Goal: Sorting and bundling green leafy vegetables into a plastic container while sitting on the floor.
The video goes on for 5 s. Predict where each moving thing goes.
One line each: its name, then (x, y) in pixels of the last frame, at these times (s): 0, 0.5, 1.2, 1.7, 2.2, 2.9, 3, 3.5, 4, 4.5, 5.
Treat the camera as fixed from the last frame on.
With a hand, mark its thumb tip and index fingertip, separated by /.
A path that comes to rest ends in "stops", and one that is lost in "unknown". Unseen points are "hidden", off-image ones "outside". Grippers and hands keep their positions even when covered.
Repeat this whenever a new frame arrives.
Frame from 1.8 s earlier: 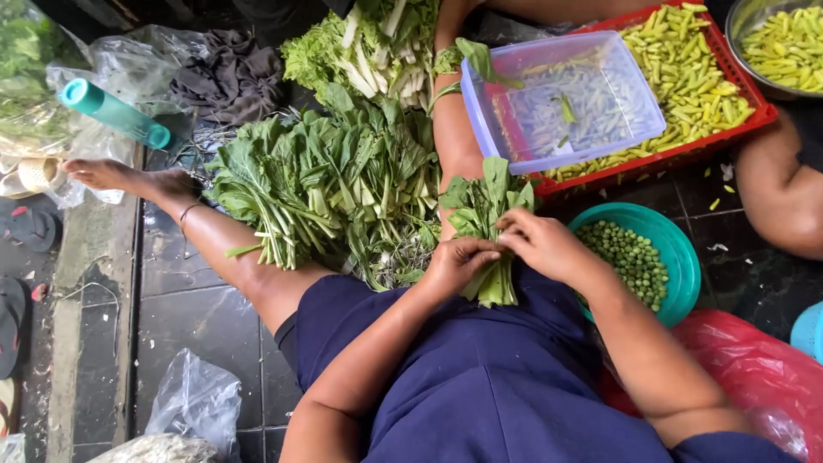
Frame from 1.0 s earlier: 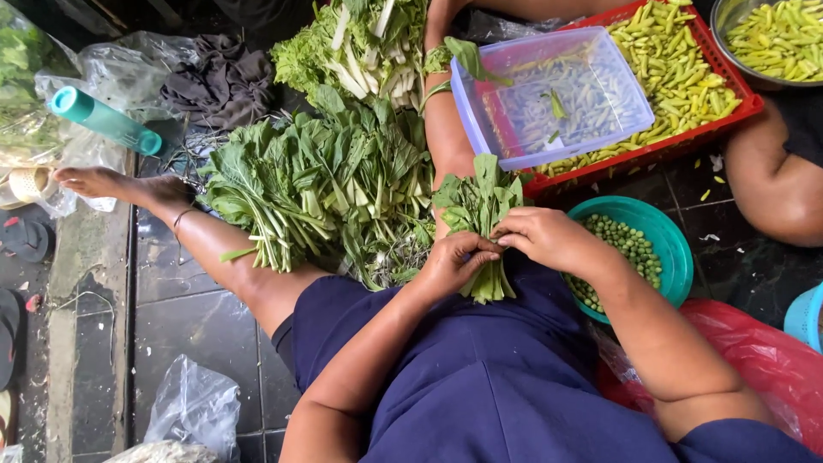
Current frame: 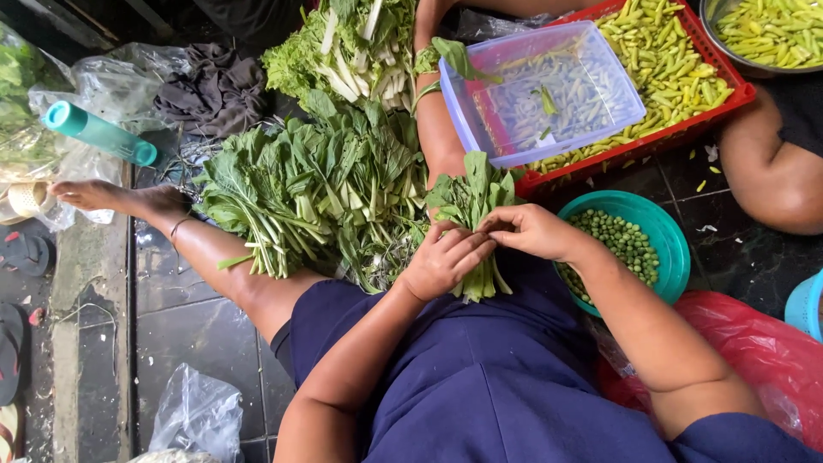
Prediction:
bunch of leafy greens: (477, 221) (478, 223) (479, 226) (481, 224) (479, 224) (478, 222) (479, 222) (479, 221) (481, 222) (503, 79) (512, 59)
left hand: (485, 253)/(495, 242) (480, 239)/(482, 231) (469, 240)/(476, 253) (494, 253)/(495, 250) (484, 248)/(481, 242) (482, 247)/(497, 228) (481, 245)/(495, 227) (480, 244)/(480, 226) (480, 265)/(471, 244) (433, 245)/(433, 224) (252, 223)/(215, 225)
right hand: (493, 232)/(477, 230) (496, 232)/(503, 230) (528, 235)/(532, 239) (489, 256)/(490, 237) (514, 256)/(520, 257) (494, 236)/(495, 240) (494, 235)/(493, 240) (493, 238)/(499, 238) (495, 242)/(517, 246) (496, 138)/(507, 98) (483, 119)/(499, 89)

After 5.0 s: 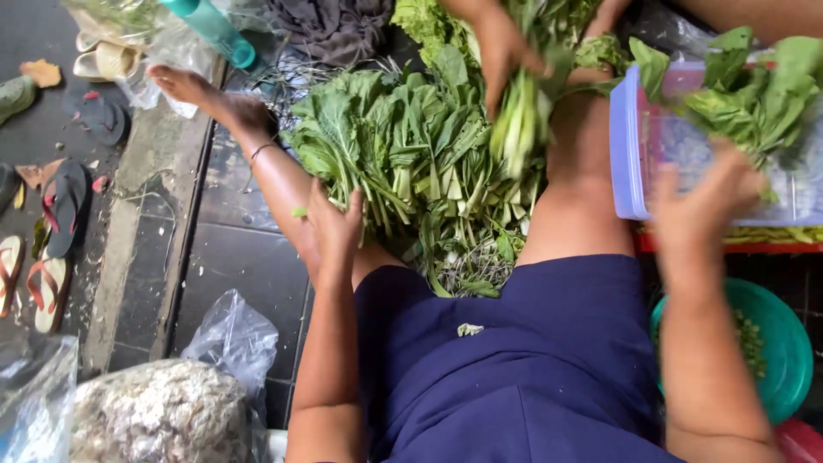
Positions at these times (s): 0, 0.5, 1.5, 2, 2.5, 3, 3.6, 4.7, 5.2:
bunch of leafy greens: hidden hidden (542, 113) (528, 123) (553, 110) (532, 136) (528, 150) (488, 270) (450, 251)
left hand: (355, 191)/(315, 178) (383, 194)/(331, 177) (388, 198)/(334, 185) (411, 217)/(358, 192) (411, 219)/(373, 192) (504, 196)/(504, 142) (433, 148)/(394, 147) (504, 262)/(513, 282) (455, 280)/(478, 270)
right hand: (670, 170)/(715, 144) (524, 207)/(542, 182) (501, 134)/(542, 149) (496, 153)/(526, 142) (536, 137)/(560, 123) (518, 126)/(534, 148) (495, 168)/(517, 153) (493, 301)/(517, 261) (530, 307)/(507, 266)

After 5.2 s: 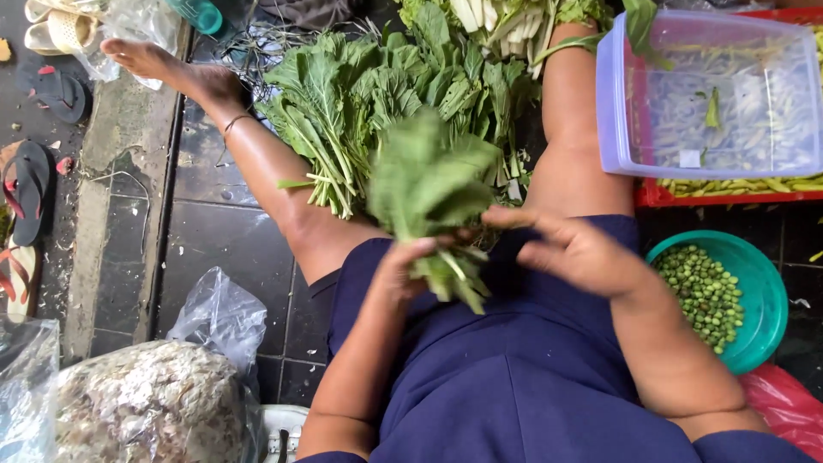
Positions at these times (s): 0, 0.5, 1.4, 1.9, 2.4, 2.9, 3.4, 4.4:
bunch of leafy greens: (432, 208) (300, 224) (272, 223) (281, 222) (407, 206) (597, 239) (602, 238) (606, 240)
left hand: (438, 237)/(460, 227) (303, 248)/(321, 247) (270, 257)/(292, 251) (286, 251)/(306, 245) (424, 246)/(435, 223) (659, 302)/(616, 266) (582, 333)/(542, 275) (603, 253)/(601, 264)
right hand: (513, 258)/(490, 220) (479, 202)/(477, 192) (417, 228)/(416, 207) (397, 208)/(398, 201) (551, 201)/(558, 194) (616, 264)/(619, 258) (596, 276)/(605, 277) (621, 269)/(624, 267)

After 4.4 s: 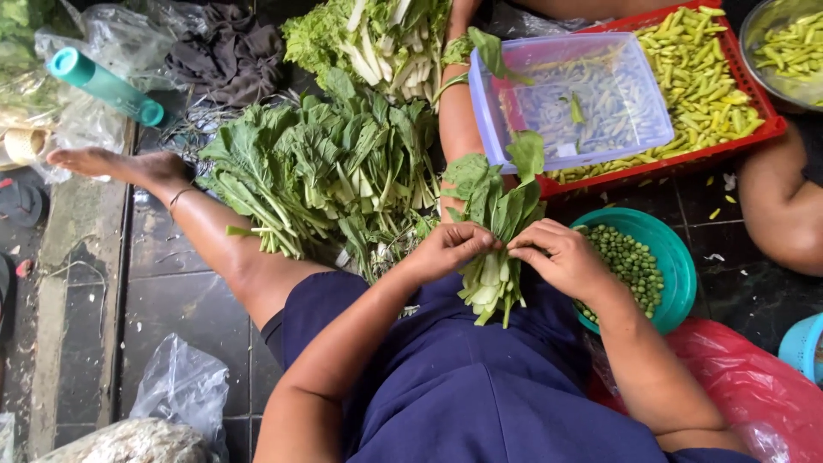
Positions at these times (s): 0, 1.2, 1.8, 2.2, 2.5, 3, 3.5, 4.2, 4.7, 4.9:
left hand: (491, 241)/(496, 251) (502, 244)/(495, 242) (501, 252)/(497, 252) (492, 248)/(478, 244) (488, 247)/(480, 244) (520, 256)/(511, 239) (516, 246)/(510, 239) (502, 254)/(501, 232) (498, 250)/(504, 215) (500, 243)/(500, 235)
right hand: (511, 251)/(512, 249) (511, 256)/(514, 251) (507, 241)/(499, 229) (517, 240)/(523, 229) (530, 245)/(539, 240) (514, 250)/(531, 243) (521, 238)/(523, 238) (514, 267)/(520, 262) (504, 243)/(511, 239) (502, 246)/(511, 241)

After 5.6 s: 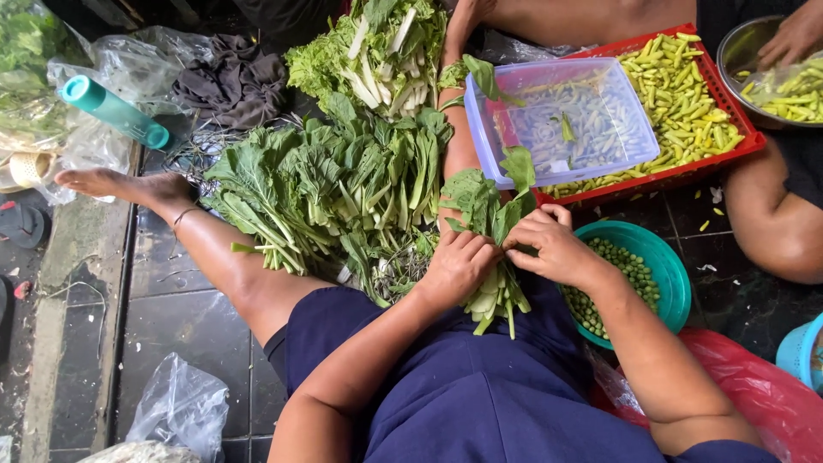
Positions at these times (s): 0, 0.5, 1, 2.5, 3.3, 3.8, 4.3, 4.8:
bunch of leafy greens: (494, 237) (496, 241) (491, 232) (553, 91) stops
bunch of leafy greens: hidden hidden hidden (408, 148) (400, 159) (417, 150) (412, 167) (426, 176)
left hand: (499, 254)/(493, 254) (487, 270)/(468, 249) (485, 289)/(469, 245) (378, 195)/(366, 168) (376, 194)/(362, 166) (367, 177)/(355, 160) (390, 162)/(387, 181) (453, 213)/(416, 191)
right hand: (509, 251)/(514, 247) (525, 245)/(541, 233) (474, 267)/(501, 225) (385, 164)/(417, 171) (387, 185)/(403, 181) (410, 163)/(420, 161) (398, 186)/(409, 174) (422, 204)/(421, 193)

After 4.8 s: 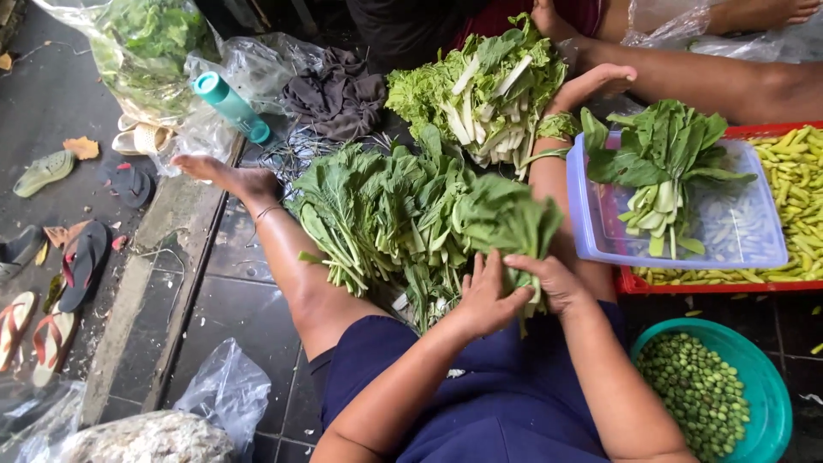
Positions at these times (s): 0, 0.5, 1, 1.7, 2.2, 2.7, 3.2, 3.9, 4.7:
bunch of leafy greens: (512, 238) (523, 278) (521, 279) (459, 274) (445, 249) (469, 294) (471, 299) (493, 290) (497, 291)
left hand: (538, 290)/(497, 250) (490, 258)/(502, 269) (503, 260)/(494, 250) (460, 264)/(480, 263) (435, 261)/(480, 261) (467, 275)/(492, 289) (467, 312)/(474, 310) (458, 308)/(459, 305) (473, 300)/(471, 298)
right hand: (500, 263)/(499, 249) (532, 312)/(523, 289) (532, 303)/(517, 292) (449, 349)/(476, 269) (454, 354)/(472, 321) (456, 309)/(500, 273) (483, 318)/(488, 281) (506, 319)/(501, 300) (486, 326)/(484, 302)

